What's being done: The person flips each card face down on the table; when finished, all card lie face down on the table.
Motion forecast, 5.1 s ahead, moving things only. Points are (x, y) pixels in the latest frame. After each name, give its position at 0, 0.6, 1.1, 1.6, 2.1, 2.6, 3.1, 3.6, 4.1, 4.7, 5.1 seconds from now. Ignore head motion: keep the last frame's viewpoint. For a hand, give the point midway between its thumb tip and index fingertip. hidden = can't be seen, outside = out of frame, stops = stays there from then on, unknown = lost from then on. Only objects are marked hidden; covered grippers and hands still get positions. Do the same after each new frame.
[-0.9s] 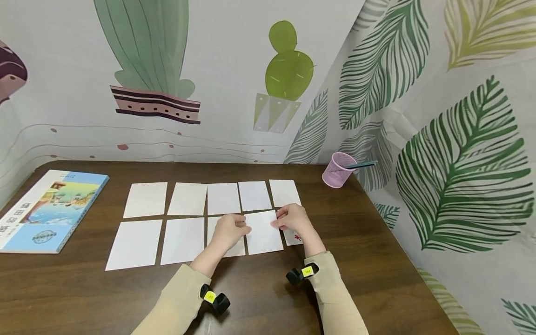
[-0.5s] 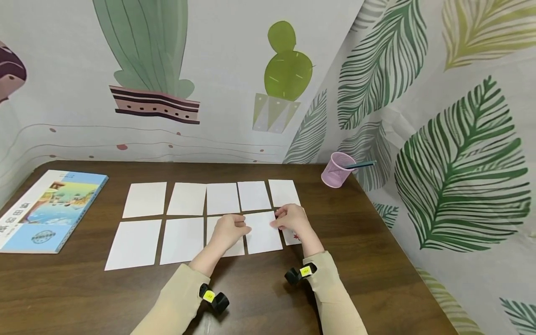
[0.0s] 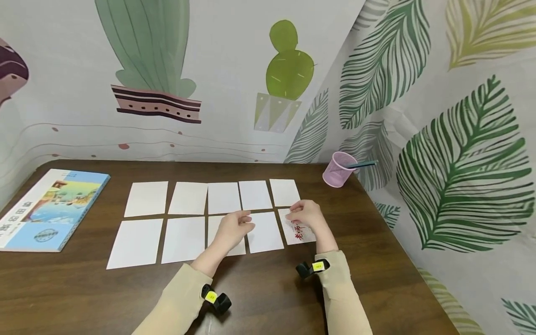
white card with red writing on one side: (296, 226) (296, 226) (298, 225) (298, 225) (299, 225) (300, 225) (301, 225) (301, 217) (290, 210) (286, 211) (291, 215)
left hand: (253, 220) (274, 225) (293, 227) (298, 234) (298, 234) (297, 234) (297, 233) (292, 222) (298, 213) (292, 208) (288, 212)
right hand: (290, 215) (308, 215) (304, 216) (304, 219) (303, 217) (310, 214) (305, 224) (305, 215) (295, 206) (291, 202) (295, 207)

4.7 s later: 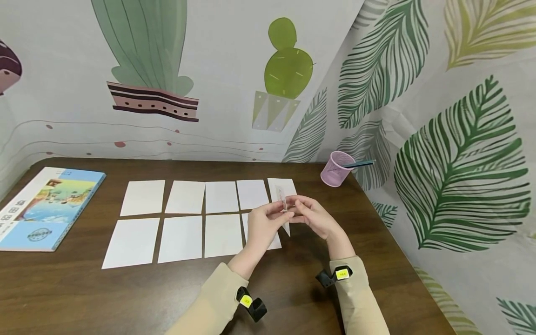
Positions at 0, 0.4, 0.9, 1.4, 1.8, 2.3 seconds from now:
white card with red writing on one side: (284, 210) (289, 215) (292, 216) (294, 221) (297, 225) (296, 227)
left hand: (290, 208) (287, 211) (281, 215) (282, 221) (281, 224) (283, 226)
right hand: (289, 201) (294, 207) (307, 204) (305, 213) (308, 217) (306, 218)

